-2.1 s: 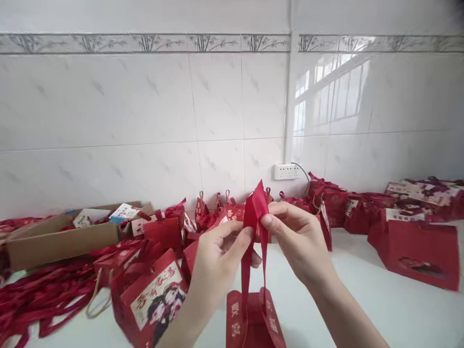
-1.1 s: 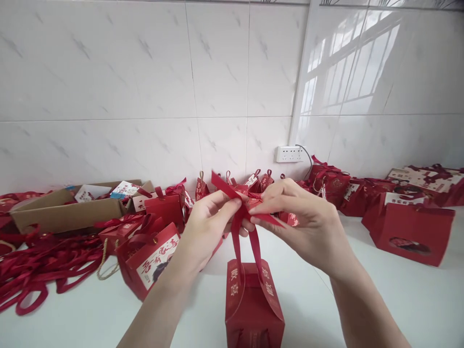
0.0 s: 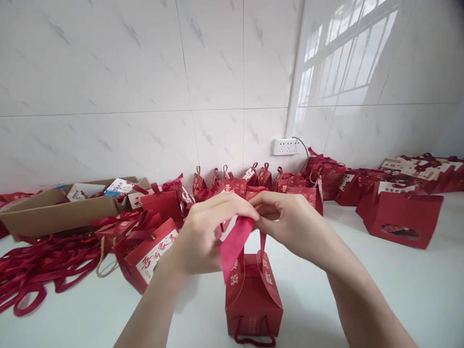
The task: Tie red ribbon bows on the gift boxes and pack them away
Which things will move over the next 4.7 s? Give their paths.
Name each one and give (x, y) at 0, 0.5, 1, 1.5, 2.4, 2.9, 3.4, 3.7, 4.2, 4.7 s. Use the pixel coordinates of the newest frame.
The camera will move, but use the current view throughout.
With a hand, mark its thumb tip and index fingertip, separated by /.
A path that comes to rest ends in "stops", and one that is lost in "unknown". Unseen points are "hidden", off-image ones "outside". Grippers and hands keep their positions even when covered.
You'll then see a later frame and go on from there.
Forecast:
small red gift box with cord handle: (253, 298) (253, 298) (253, 298) (253, 298) (253, 298) (253, 308) (264, 328) (263, 334) (253, 282) (253, 282)
red satin ribbon: (243, 228) (254, 227) (250, 265) (253, 271) (255, 277) (254, 285) (245, 294) (244, 290) (245, 283) (248, 281)
left hand: (247, 225)/(262, 228) (224, 228)/(232, 223) (183, 301)/(189, 292) (230, 273)/(226, 288) (232, 282)/(223, 296) (232, 293)/(215, 298) (237, 304)/(229, 303) (233, 311)/(230, 301) (229, 302)/(239, 303) (249, 290)/(247, 300)
right hand: (253, 218)/(240, 218) (293, 213)/(291, 210) (332, 278)/(330, 265) (274, 267)/(283, 287) (278, 266)/(288, 290) (279, 287)/(292, 301) (247, 273)/(240, 278) (252, 276)/(242, 282) (251, 279)/(253, 272) (252, 279)/(249, 271)

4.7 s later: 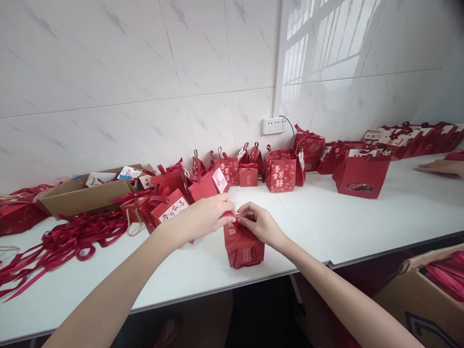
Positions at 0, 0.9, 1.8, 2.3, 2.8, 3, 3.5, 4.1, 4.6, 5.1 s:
red satin ribbon: (235, 217) (237, 219) (234, 204) (235, 205) (234, 204) (236, 205) stops
left hand: (234, 218)/(233, 224) (236, 222)/(239, 224) (234, 201)/(235, 208) (233, 202)/(235, 208) (231, 203)/(233, 214) (231, 203)/(236, 210) (230, 207)/(230, 209) (229, 209)/(227, 212) stops
right hand: (239, 218)/(237, 215) (240, 216)/(246, 216) (233, 198)/(237, 199) (241, 202)/(239, 203) (238, 207)/(239, 211) (241, 205)/(242, 208) (243, 206)/(243, 210) (244, 209)/(243, 213) (248, 208)/(247, 212) (251, 205)/(250, 208)

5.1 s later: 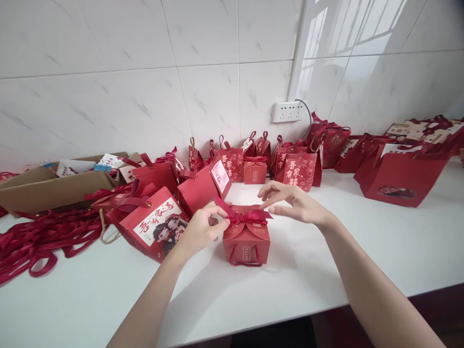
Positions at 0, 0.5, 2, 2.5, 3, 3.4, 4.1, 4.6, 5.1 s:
left hand: (231, 221)/(227, 224) (229, 222)/(226, 226) (228, 222)/(243, 220) (227, 223)/(248, 218) (228, 223)/(248, 216) (228, 223)/(248, 215) (232, 222)/(224, 226) (235, 227)/(224, 228) (234, 229)/(221, 230)
right hand: (265, 216)/(262, 219) (228, 212)/(231, 217) (263, 224)/(274, 238) (240, 195)/(248, 201) (252, 221)/(261, 229) (253, 211)/(261, 226) (258, 208)/(271, 227) (267, 211)/(281, 229) (271, 211)/(285, 228)

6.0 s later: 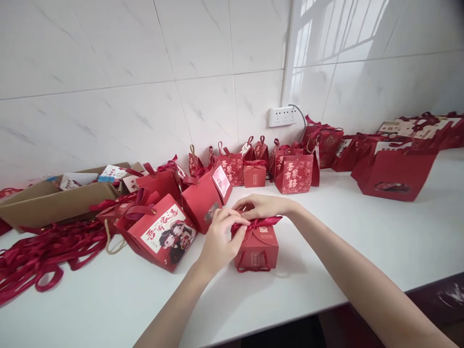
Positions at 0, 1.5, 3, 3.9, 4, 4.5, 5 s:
red satin ribbon: (253, 223) (259, 232) (253, 225) stops
left hand: (243, 225)/(250, 228) (246, 240)/(260, 235) (242, 235)/(251, 231) (242, 232)/(252, 227) (242, 232)/(252, 228) (242, 233)/(254, 230) (240, 225)/(232, 235)
right hand: (239, 220)/(230, 220) (243, 209)/(247, 213) (264, 218)/(270, 217) (259, 193)/(264, 212) (252, 200)/(257, 216) (247, 198)/(250, 206) (261, 216)/(275, 228)

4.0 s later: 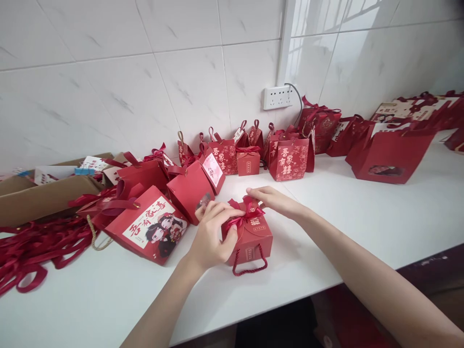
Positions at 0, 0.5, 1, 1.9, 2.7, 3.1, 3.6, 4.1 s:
small red gift box with cord handle: (248, 235) (248, 235) (248, 235) (248, 235) (248, 235) (243, 241) (232, 233) (243, 238)
red satin ribbon: (246, 214) (246, 216) (243, 216) (243, 216) (245, 223) (241, 220) (233, 214) (238, 221)
left hand: (233, 224)/(244, 218) (233, 224)/(246, 220) (231, 216)/(222, 227) (229, 212)/(211, 225) (229, 218)/(211, 230) (228, 244)/(218, 218) (217, 203)/(221, 200) (221, 199)/(224, 201)
right hand: (244, 190)/(249, 205) (238, 188)/(243, 196) (252, 207)/(268, 218) (258, 211)/(272, 222) (264, 222)/(282, 221) (260, 199)/(266, 212) (279, 185)/(287, 204) (268, 244)/(248, 194)

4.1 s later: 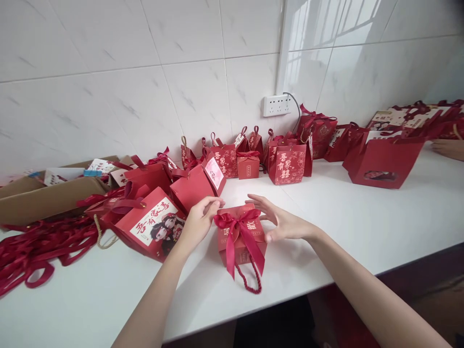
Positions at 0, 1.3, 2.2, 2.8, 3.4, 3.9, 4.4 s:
small red gift box with cord handle: (241, 235) (240, 215) (247, 218) (249, 216) (240, 220) (235, 216) (239, 211)
red satin ribbon: (237, 221) (238, 213) (247, 211) (248, 214) (237, 212) (238, 217) (238, 209)
left hand: (221, 200)/(224, 202) (210, 201)/(207, 218) (231, 215)/(226, 224) (227, 213)/(225, 228) (219, 210)/(215, 221) (239, 233)/(235, 238) (210, 206)/(209, 214)
right hand: (265, 242)/(247, 196) (258, 234)/(251, 189) (272, 196)/(267, 210) (264, 200)/(272, 213) (252, 240)/(252, 189) (245, 236)/(253, 190) (246, 231)/(256, 186)

